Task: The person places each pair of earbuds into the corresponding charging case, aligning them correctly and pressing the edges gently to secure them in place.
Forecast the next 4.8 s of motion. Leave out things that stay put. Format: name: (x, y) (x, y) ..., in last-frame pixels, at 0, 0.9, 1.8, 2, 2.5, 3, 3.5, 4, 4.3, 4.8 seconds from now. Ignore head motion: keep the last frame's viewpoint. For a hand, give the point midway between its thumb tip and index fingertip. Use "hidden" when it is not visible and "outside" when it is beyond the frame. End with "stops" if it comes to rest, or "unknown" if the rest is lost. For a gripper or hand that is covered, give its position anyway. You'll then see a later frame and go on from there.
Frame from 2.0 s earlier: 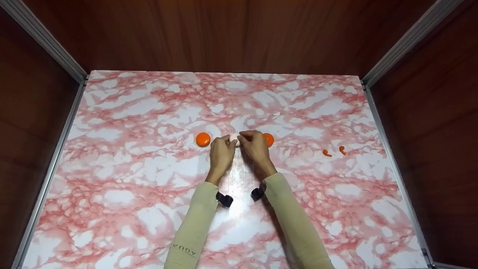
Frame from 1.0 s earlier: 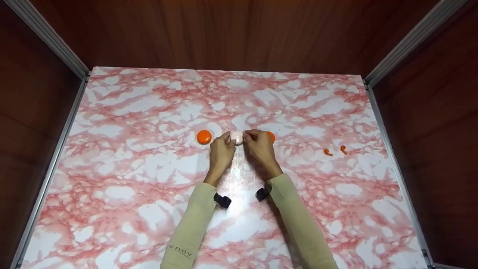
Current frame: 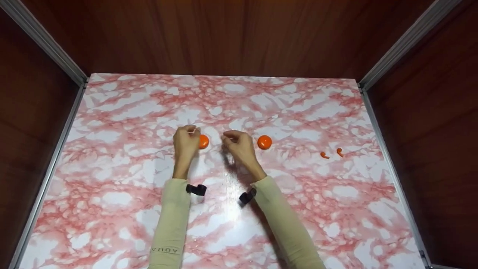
round orange earbud case: (204, 141) (201, 141) (205, 141) (207, 140) (217, 138) (231, 141) (243, 146) stops
left hand: (202, 125) (197, 133) (203, 137) (205, 135) (216, 136) (233, 140) (245, 145) stops
right hand: (226, 133) (212, 137) (214, 137) (216, 137) (226, 136) (241, 138) (251, 143) stops

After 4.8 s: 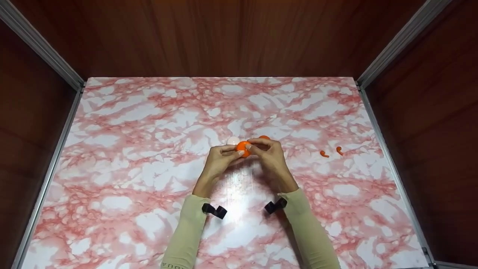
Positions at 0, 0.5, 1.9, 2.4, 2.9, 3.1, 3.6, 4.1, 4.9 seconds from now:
right hand: (250, 141) (252, 138) (268, 140) (300, 143) (316, 146) (320, 147) (324, 155) (332, 156) (326, 156)

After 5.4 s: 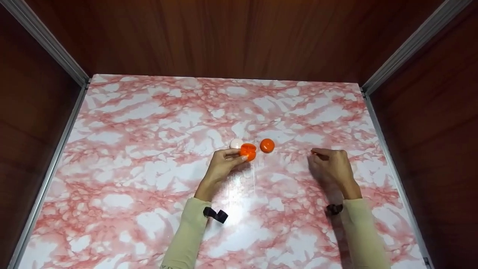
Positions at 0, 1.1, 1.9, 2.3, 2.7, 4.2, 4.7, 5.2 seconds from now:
orange earbud: (312, 152) (267, 148) (255, 145) (253, 148) (250, 150) hidden hidden hidden
right hand: (316, 150) (274, 142) (258, 143) (256, 145) (254, 148) (296, 144) (321, 149) (333, 154)

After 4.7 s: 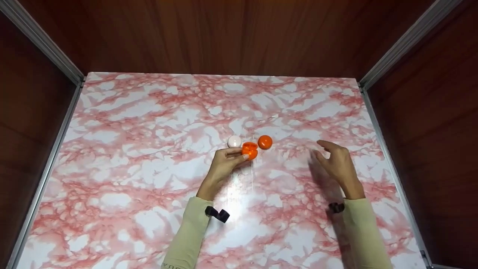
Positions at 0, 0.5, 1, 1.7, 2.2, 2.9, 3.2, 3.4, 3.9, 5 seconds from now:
orange earbud: hidden hidden hidden hidden hidden (305, 142) (290, 142) (281, 141) (264, 141) (259, 146)
right hand: (319, 145) (331, 150) (339, 150) (345, 154) (337, 149) (308, 139) (295, 140) (287, 139) (269, 137) (262, 142)

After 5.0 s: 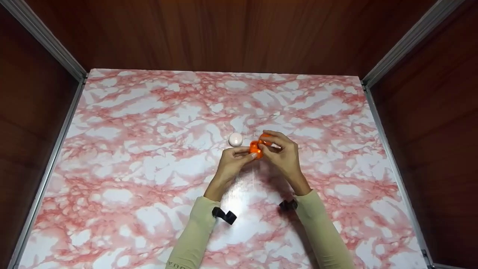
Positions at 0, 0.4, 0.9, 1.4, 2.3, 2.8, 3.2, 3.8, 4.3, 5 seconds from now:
round orange earbud case: (255, 151) (254, 149) (256, 151) (256, 150) (257, 149) (258, 150) (257, 150) (255, 151) (253, 150) (244, 146)
left hand: (260, 149) (258, 148) (259, 150) (259, 150) (258, 150) (259, 150) (259, 150) (257, 149) (255, 148) (247, 143)

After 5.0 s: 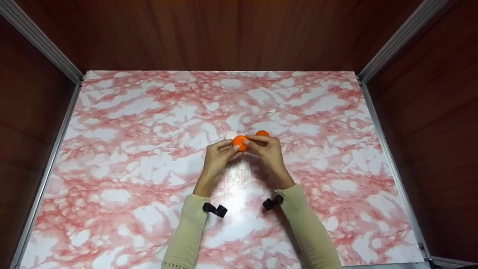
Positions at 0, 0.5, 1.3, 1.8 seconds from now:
round orange earbud case: (240, 143) (222, 139) (202, 136) (201, 136)
left hand: (242, 141) (224, 137) (204, 134) (202, 134)
right hand: (250, 136) (230, 132) (210, 132) (209, 133)

